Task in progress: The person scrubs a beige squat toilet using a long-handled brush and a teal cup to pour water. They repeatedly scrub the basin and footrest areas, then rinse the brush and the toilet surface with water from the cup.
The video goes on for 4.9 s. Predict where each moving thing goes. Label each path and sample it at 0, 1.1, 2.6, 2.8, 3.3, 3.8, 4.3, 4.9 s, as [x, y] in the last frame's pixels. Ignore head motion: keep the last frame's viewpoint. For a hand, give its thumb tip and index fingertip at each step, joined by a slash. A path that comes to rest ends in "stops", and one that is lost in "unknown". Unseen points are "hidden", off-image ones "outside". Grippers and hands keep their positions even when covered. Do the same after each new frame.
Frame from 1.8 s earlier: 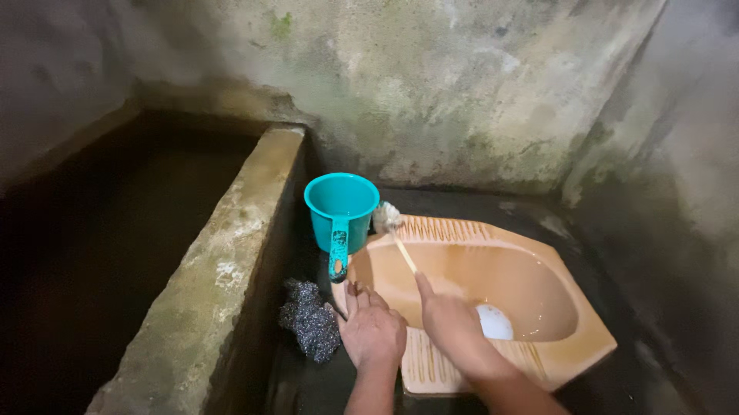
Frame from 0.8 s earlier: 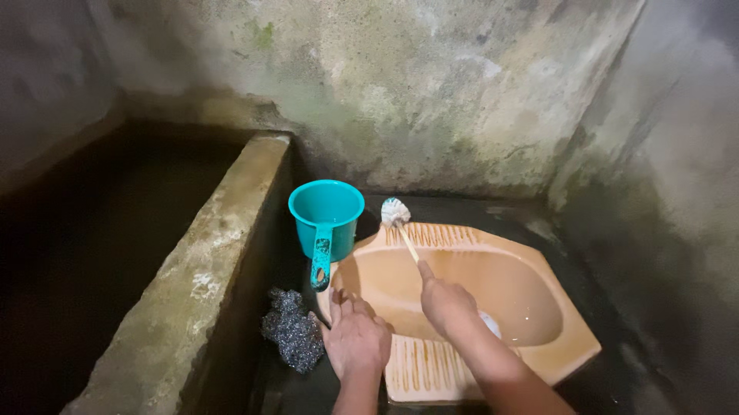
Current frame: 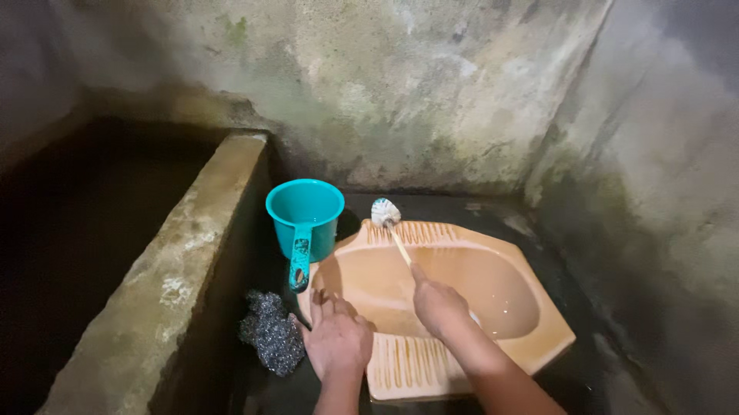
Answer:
long-handled white toilet brush: [397, 239] [425, 256] [439, 260] [433, 242] [437, 256] [439, 229] [456, 253] [462, 259]
left hand: [354, 318]/[330, 295] [355, 317]/[332, 294] [357, 318]/[335, 297] [356, 317]/[333, 293] [377, 323]/[344, 301] [404, 321]/[380, 311] [405, 324]/[383, 328] [407, 326]/[383, 327]
right hand: [425, 288]/[415, 264] [462, 325]/[458, 295] [480, 330]/[469, 299] [459, 306]/[456, 278] [464, 322]/[459, 295] [459, 277]/[452, 254] [489, 320]/[482, 293] [496, 328]/[489, 299]

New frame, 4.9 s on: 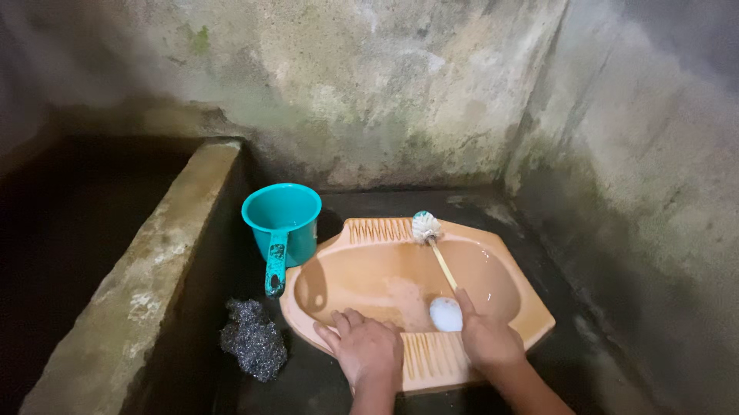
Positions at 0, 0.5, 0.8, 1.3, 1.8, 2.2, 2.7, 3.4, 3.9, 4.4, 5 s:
long-handled white toilet brush: [438, 252] [422, 231] [444, 258] [429, 226] [446, 241] [442, 242] [428, 231] [418, 238] [422, 256] [404, 230] [397, 231]
right hand: [473, 319]/[466, 290] [444, 286]/[439, 255] [479, 326]/[474, 294] [451, 270]/[448, 251] [476, 296]/[467, 270] [467, 297]/[460, 269] [447, 287]/[443, 259] [442, 296]/[436, 267] [457, 329]/[446, 294] [426, 280]/[420, 252] [420, 283]/[416, 266]

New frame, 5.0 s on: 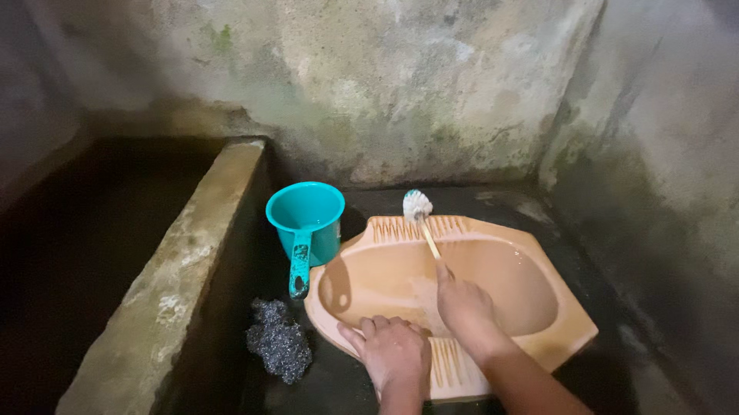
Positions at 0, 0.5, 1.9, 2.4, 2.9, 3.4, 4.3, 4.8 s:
long-handled white toilet brush: [427, 234] [433, 262] [409, 248] [396, 231] [403, 259] [395, 239] [413, 246] [413, 223]
right hand: [452, 289]/[447, 271] [475, 345]/[461, 299] [445, 322]/[434, 279] [420, 282]/[417, 257] [441, 334]/[432, 291] [427, 299]/[418, 268] [453, 309]/[441, 277] [441, 269]/[433, 250]

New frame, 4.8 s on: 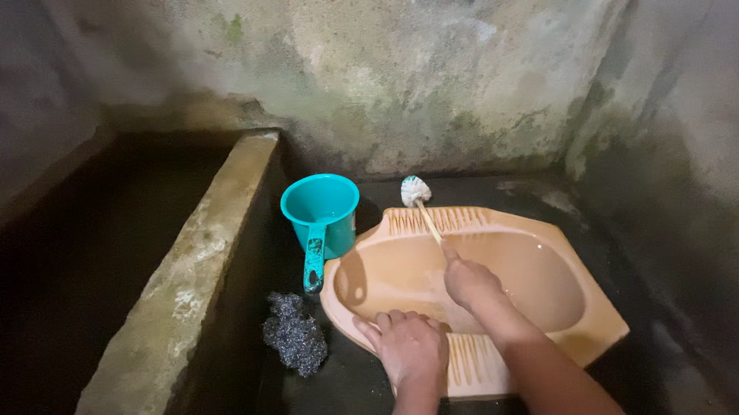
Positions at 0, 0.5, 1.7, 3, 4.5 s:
long-handled white toilet brush: [427, 218] [454, 248] [454, 218] [486, 231] [511, 220]
left hand: [424, 320]/[409, 328] [430, 321]/[409, 331] [427, 323]/[412, 329] [430, 325]/[414, 337] [461, 327]/[432, 337]
right hand: [456, 265]/[448, 246] [496, 321]/[486, 284] [476, 250]/[476, 247] [516, 296]/[497, 265] [536, 268]/[525, 247]

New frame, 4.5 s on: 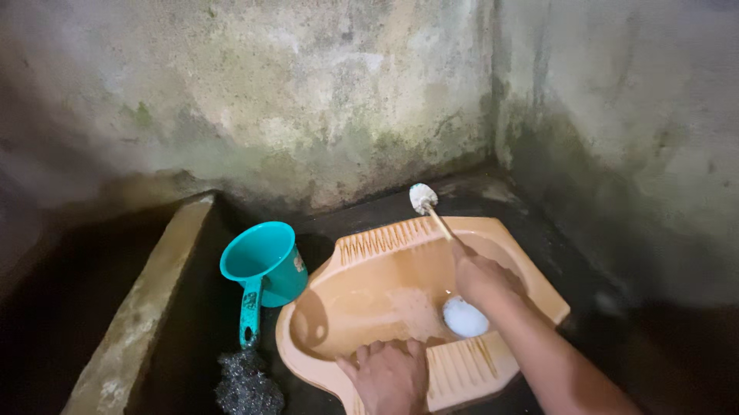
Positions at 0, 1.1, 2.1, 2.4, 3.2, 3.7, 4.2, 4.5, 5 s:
long-handled white toilet brush: [439, 221] [467, 243] [334, 325] [310, 348] [476, 283] [503, 273] [370, 302] [335, 296] [315, 291]
steel wool scrubber: [248, 386] [248, 386] [231, 368] [233, 367] [489, 311] [598, 348] stops
left hand: [409, 339]/[391, 354] [445, 336]/[423, 351] [279, 376]/[253, 369] [280, 384]/[249, 361] [492, 325]/[485, 312] [510, 318]/[503, 306] [269, 331]/[261, 335] [252, 313]/[258, 311] [289, 293]/[296, 302]
right hand: [468, 262]/[460, 243] [512, 314]/[493, 274] [374, 399]/[368, 357] outside/[351, 382] [524, 382]/[515, 328] [543, 359]/[536, 311] [418, 393]/[413, 349] [384, 391]/[378, 339] [351, 370]/[355, 326]

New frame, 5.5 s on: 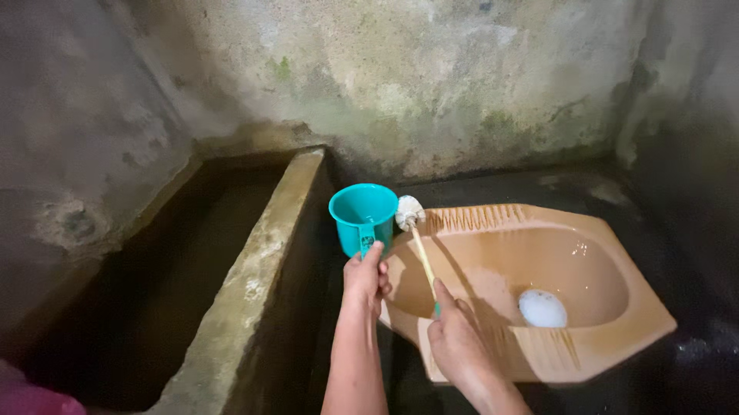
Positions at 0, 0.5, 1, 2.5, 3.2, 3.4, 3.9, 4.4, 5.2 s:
long-handled white toilet brush: [420, 246] [425, 251] [483, 234] [408, 270] [387, 257] [364, 248] [235, 268] [206, 290] [367, 238]
teal plastic cup with handle: [364, 218] [369, 204] [429, 197] [353, 225] [330, 207] [255, 192] [71, 280] [127, 304] [205, 225]
left hand: [379, 245]/[379, 255] [403, 250]/[387, 256] [448, 223]/[439, 236] [377, 305]/[362, 290] [366, 294]/[352, 279] [321, 281]/[300, 272] [171, 304]/[158, 319] [179, 332]/[180, 330] [178, 242]/[191, 256]
right hand: [438, 320]/[440, 278] [444, 323]/[445, 291] [488, 305]/[495, 270] [429, 335]/[425, 297] [411, 330]/[408, 289] [395, 330]/[394, 286] [289, 363]/[286, 309] [262, 381]/[260, 326] [392, 318]/[393, 271]

